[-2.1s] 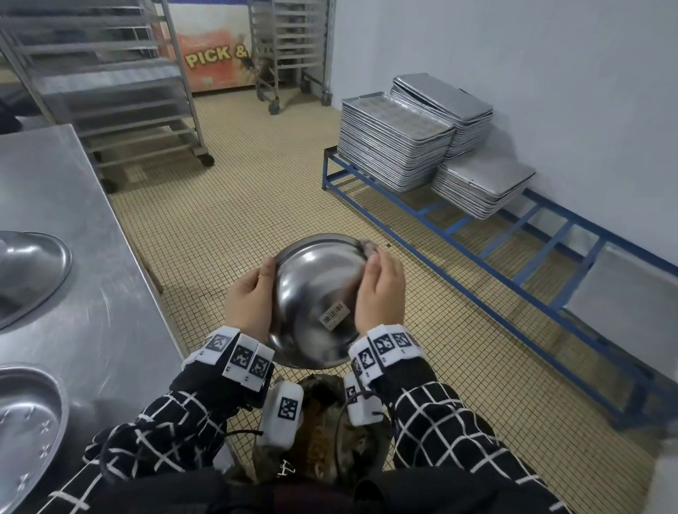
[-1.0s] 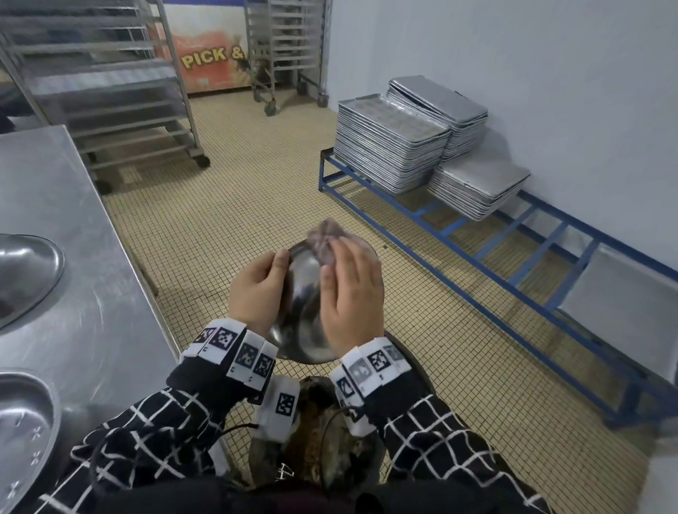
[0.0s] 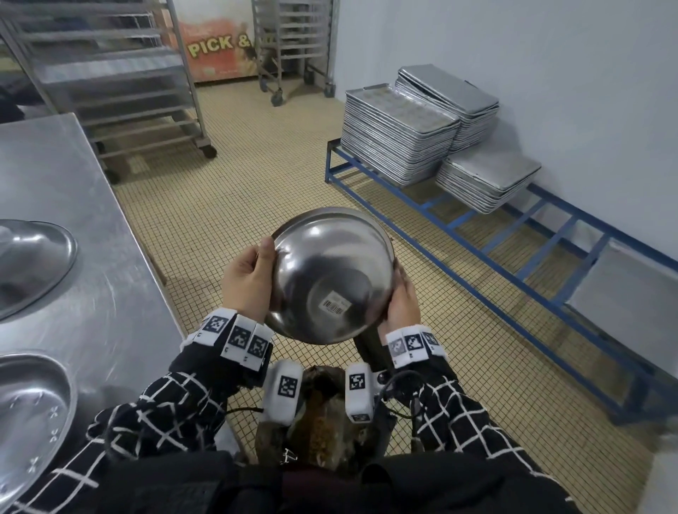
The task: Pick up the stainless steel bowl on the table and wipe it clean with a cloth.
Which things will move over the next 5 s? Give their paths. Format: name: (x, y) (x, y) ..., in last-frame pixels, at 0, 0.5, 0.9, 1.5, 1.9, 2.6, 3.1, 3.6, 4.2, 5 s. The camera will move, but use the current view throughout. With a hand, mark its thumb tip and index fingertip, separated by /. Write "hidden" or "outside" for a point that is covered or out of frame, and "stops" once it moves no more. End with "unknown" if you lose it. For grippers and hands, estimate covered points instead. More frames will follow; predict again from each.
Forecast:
steel bowl with barcode sticker: (331, 276) (334, 297) (319, 284) (319, 276) (324, 274) (289, 269) (99, 370) outside outside outside
small grey-purple cloth: (396, 270) (370, 233) (346, 225) (349, 220) (386, 294) (352, 331) (237, 363) outside outside outside
left hand: (275, 239)/(285, 261) (302, 252)/(307, 264) (288, 238)/(301, 257) (285, 234)/(302, 253) (262, 236)/(273, 272) (221, 274)/(229, 255) outside outside outside outside
right hand: (399, 265)/(388, 262) (368, 236)/(367, 239) (337, 261)/(342, 241) (339, 251)/(340, 225) (404, 253)/(367, 270) (354, 290)/(349, 289) (207, 358)/(210, 341) outside outside outside

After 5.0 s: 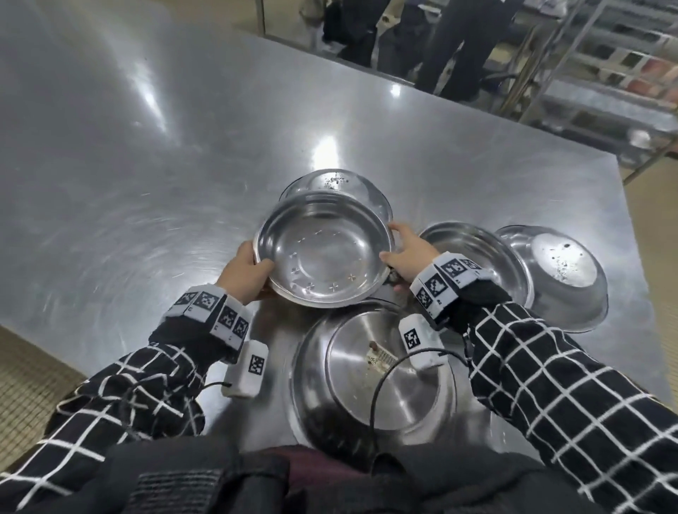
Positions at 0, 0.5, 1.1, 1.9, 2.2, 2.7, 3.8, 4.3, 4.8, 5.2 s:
steel bowl with barcode sticker: (324, 249) (303, 257) (309, 265) (309, 265) (309, 265) (309, 265) (309, 265) hidden hidden hidden
steel bowl with round gold sticker: (337, 185) (337, 185) (337, 185) (329, 197) (316, 179) (330, 163) outside outside outside outside
small grey-purple cloth: (394, 277) (376, 270) (400, 203) (365, 185) (357, 173) (386, 130) outside outside outside outside
left hand: (271, 267)/(270, 254) (254, 277)/(245, 270) (264, 204)/(249, 195) (287, 166)/(283, 179) (264, 136)/(268, 139) (256, 122)/(267, 134) outside/(667, 442) outside outside outside
right hand: (381, 254)/(389, 223) (357, 260)/(355, 230) (395, 192)/(393, 198) (361, 168)/(370, 160) (353, 153)/(358, 143) (387, 127)/(385, 129) outside outside outside outside

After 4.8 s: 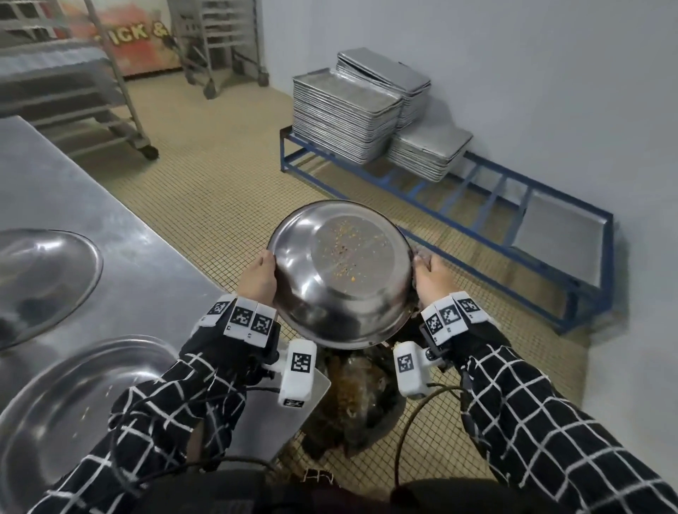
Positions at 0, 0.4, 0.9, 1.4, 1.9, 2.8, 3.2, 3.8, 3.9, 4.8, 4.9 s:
steel bowl with round gold sticker: (341, 273) (329, 260) (321, 256) (317, 251) (333, 239) (349, 240) (351, 241) (338, 245) (346, 244) (364, 255) (359, 255)
small grey-purple cloth: (422, 258) (390, 246) (332, 211) (375, 237) (342, 244) (372, 219) (343, 218) (349, 240) (338, 231) (343, 199) (362, 196)
left hand: (271, 246)/(277, 257) (262, 240)/(278, 258) (265, 247)/(271, 263) (270, 252)/(277, 260) (284, 237)/(301, 241) (296, 235)/(315, 238) (299, 234)/(319, 237) (285, 242)/(303, 244) (294, 239)/(308, 242) (318, 225)/(328, 233) (314, 223)/(328, 231)
right hand: (416, 255)/(413, 253) (390, 239)/(382, 239) (346, 223)/(328, 208) (377, 231)/(362, 220) (365, 263)/(346, 247) (376, 234)/(370, 208) (353, 249)/(344, 218) (358, 277)/(350, 244) (351, 269)/(340, 237) (358, 212)/(345, 202) (370, 202)/(360, 199)

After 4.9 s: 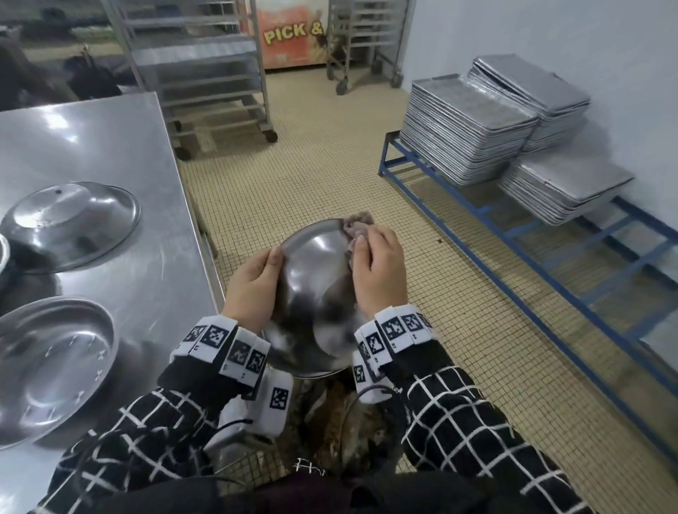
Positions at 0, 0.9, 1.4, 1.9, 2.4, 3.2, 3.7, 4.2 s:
steel bowl with round gold sticker: (318, 298) (325, 289) (330, 314) (325, 302) (326, 295) (338, 290) (329, 319) (328, 290)
small grey-purple cloth: (357, 228) (394, 251) (368, 257) (335, 241) (345, 250) (423, 277) (368, 255) (355, 234)
left hand: (277, 246)/(294, 259) (277, 238)/(291, 257) (306, 266)/(311, 271) (294, 248)/(295, 270) (292, 245)/(297, 261) (276, 244)/(284, 260) (306, 266)/(304, 281) (299, 242)/(299, 264)
right hand: (361, 237)/(359, 230) (399, 260)/(396, 250) (371, 258)/(368, 261) (333, 269)/(340, 248) (343, 280)/(344, 255) (418, 272)/(413, 270) (367, 259)/(367, 255) (346, 260)/(355, 238)

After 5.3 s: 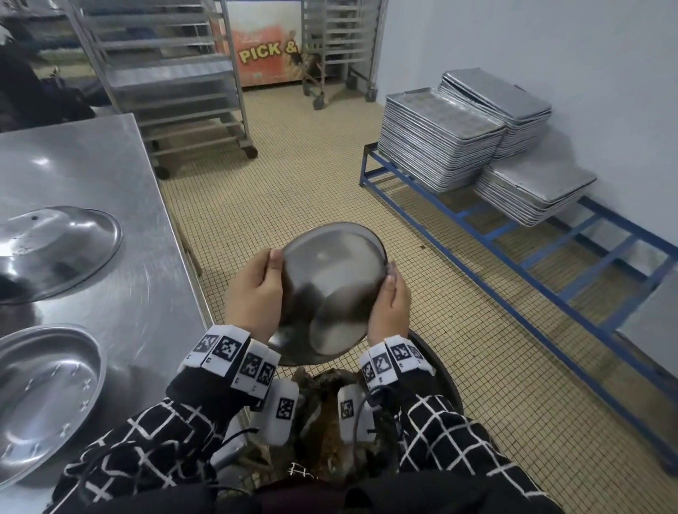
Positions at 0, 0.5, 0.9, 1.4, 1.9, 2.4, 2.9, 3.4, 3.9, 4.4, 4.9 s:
steel bowl with round gold sticker: (326, 294) (335, 299) (330, 327) (322, 316) (320, 302) (319, 297) (329, 320) (325, 316) (320, 300) (318, 298) (333, 284)
small grey-purple cloth: (390, 270) (414, 285) (379, 264) (338, 246) (321, 256) (381, 270) (372, 261) (315, 260) (384, 265) (364, 235) (397, 306)
left hand: (277, 251)/(283, 279) (269, 273)/(275, 272) (297, 286)/(302, 289) (286, 265)/(294, 286) (276, 262)/(287, 283) (262, 252)/(273, 276) (293, 283)/(293, 272) (291, 266)/(295, 288) (271, 258)/(281, 277) (272, 253)/(283, 275) (262, 242)/(278, 281)
right hand: (388, 278)/(390, 265) (411, 278)/(402, 281) (375, 266)/(372, 267) (341, 271)/(341, 253) (315, 292)/(314, 265) (386, 274)/(379, 270) (372, 258)/(366, 261) (322, 276)/(323, 262) (386, 271)/(384, 259) (365, 253)/(370, 238) (410, 274)/(381, 289)

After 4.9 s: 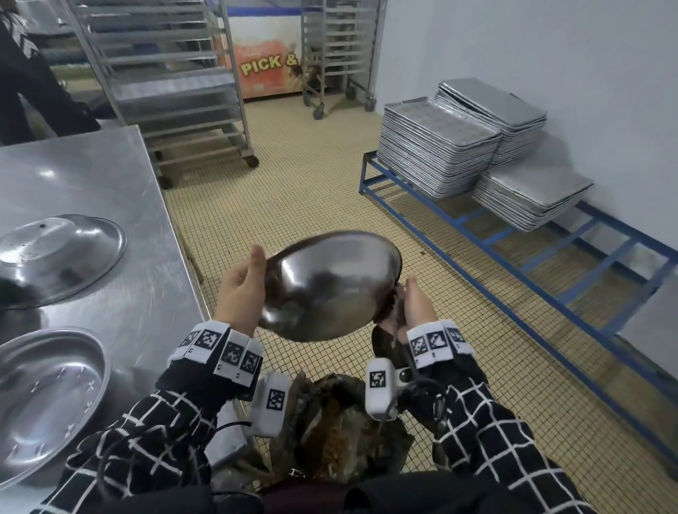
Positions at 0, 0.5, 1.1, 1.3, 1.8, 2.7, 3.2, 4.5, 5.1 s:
steel bowl with round gold sticker: (329, 286) (331, 256) (321, 260) (304, 255) (329, 244) (330, 205) (332, 207) (313, 255) (282, 229)
small grey-purple cloth: (393, 307) (409, 306) (404, 288) (390, 261) (300, 253) (318, 261) (338, 248) (400, 255) (369, 268)
left hand: (261, 244)/(276, 282) (281, 261)/(261, 228) (268, 264)/(275, 275) (263, 260)/(269, 262) (283, 249)/(288, 256) (283, 225)/(288, 239) (287, 227)/(294, 233) (271, 259)/(269, 258) (261, 265)/(260, 261)
right hand: (405, 276)/(377, 291) (394, 278)/(388, 268) (412, 261)/(400, 270) (393, 258)/(385, 252) (309, 278)/(302, 258) (335, 289)/(322, 269) (339, 279)/(340, 252) (384, 257)/(390, 263) (360, 268)/(360, 269)

